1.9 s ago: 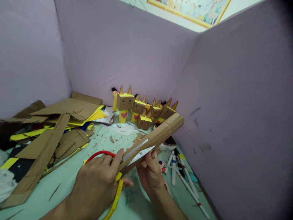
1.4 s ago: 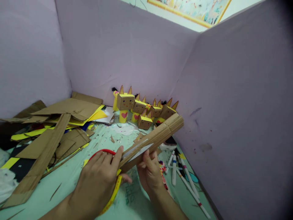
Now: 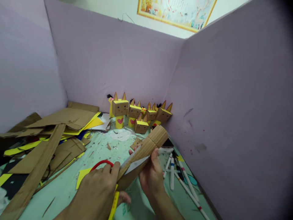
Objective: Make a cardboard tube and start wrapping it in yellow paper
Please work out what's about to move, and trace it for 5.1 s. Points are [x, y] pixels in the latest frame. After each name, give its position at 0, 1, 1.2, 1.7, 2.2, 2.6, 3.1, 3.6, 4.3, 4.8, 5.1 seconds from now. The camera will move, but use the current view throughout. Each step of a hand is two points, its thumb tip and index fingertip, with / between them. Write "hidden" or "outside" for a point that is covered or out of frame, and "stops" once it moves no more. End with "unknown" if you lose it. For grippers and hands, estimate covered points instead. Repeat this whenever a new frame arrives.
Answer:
scissors with red and yellow handles: [117, 177] [119, 178] [119, 179] [122, 173] [113, 187] [123, 172] [121, 176] [126, 171] [121, 173] [91, 159] [89, 163]
long folded cardboard strip (tube): [135, 164] [133, 167] [132, 167] [133, 166] [131, 172] [133, 168] [133, 170] [132, 170] [130, 171] [131, 182] [130, 186]
left hand: [122, 191]/[118, 175] [124, 190]/[120, 174] [120, 184]/[118, 178] [125, 182]/[122, 170] [124, 190]/[116, 182] [131, 191]/[127, 168] [129, 191]/[121, 173] [132, 183]/[127, 167] [128, 179]/[120, 173] [102, 161]/[96, 159] [93, 164]/[90, 168]
right hand: [156, 146]/[143, 144] [152, 149]/[140, 147] [151, 150]/[140, 147] [150, 151]/[140, 147] [160, 146]/[143, 142] [159, 148]/[146, 142] [159, 148]/[145, 142] [155, 149]/[145, 143] [152, 150]/[145, 144] [156, 141]/[144, 142] [152, 141]/[142, 144]

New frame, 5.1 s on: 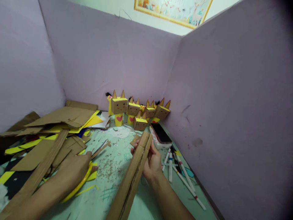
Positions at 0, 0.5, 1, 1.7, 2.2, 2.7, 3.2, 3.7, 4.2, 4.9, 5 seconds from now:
long folded cardboard strip (tube): [131, 178] [133, 186] [134, 191] [121, 160] [128, 153] stops
left hand: [95, 160]/[91, 164] [84, 165]/[83, 172] outside/[111, 182] [115, 185]/[123, 160] [112, 192]/[122, 158] [112, 177]/[117, 159] [112, 176]/[118, 160] [111, 176]/[118, 160] [111, 176]/[118, 161] [110, 177]/[118, 160] [110, 178]/[119, 159]
right hand: [151, 137]/[142, 139] [151, 139]/[144, 139] [154, 143]/[150, 138] [129, 163]/[128, 143] [131, 159]/[131, 144] [140, 147]/[137, 136] [139, 152]/[138, 137] [139, 155]/[136, 138] [138, 156]/[134, 138] [139, 157]/[135, 138] [138, 156]/[137, 137]

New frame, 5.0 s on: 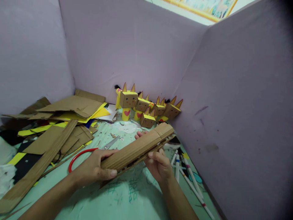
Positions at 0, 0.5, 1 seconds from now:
long folded cardboard strip (tube): [136, 152] [136, 151] [130, 147]
left hand: [118, 174]/[126, 155] [119, 173]/[126, 154] [117, 157]/[123, 153]
right hand: [149, 154]/[148, 134] [146, 154]/[146, 134] [152, 143]/[151, 134]

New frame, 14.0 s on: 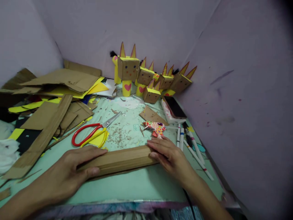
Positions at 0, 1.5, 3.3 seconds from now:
long folded cardboard strip (tube): [125, 159] [122, 169] [119, 169]
left hand: [100, 164]/[105, 152] [94, 180]/[104, 164] [96, 182]/[99, 163]
right hand: [150, 153]/[145, 147] [150, 173]/[145, 160] [133, 180]/[137, 156]

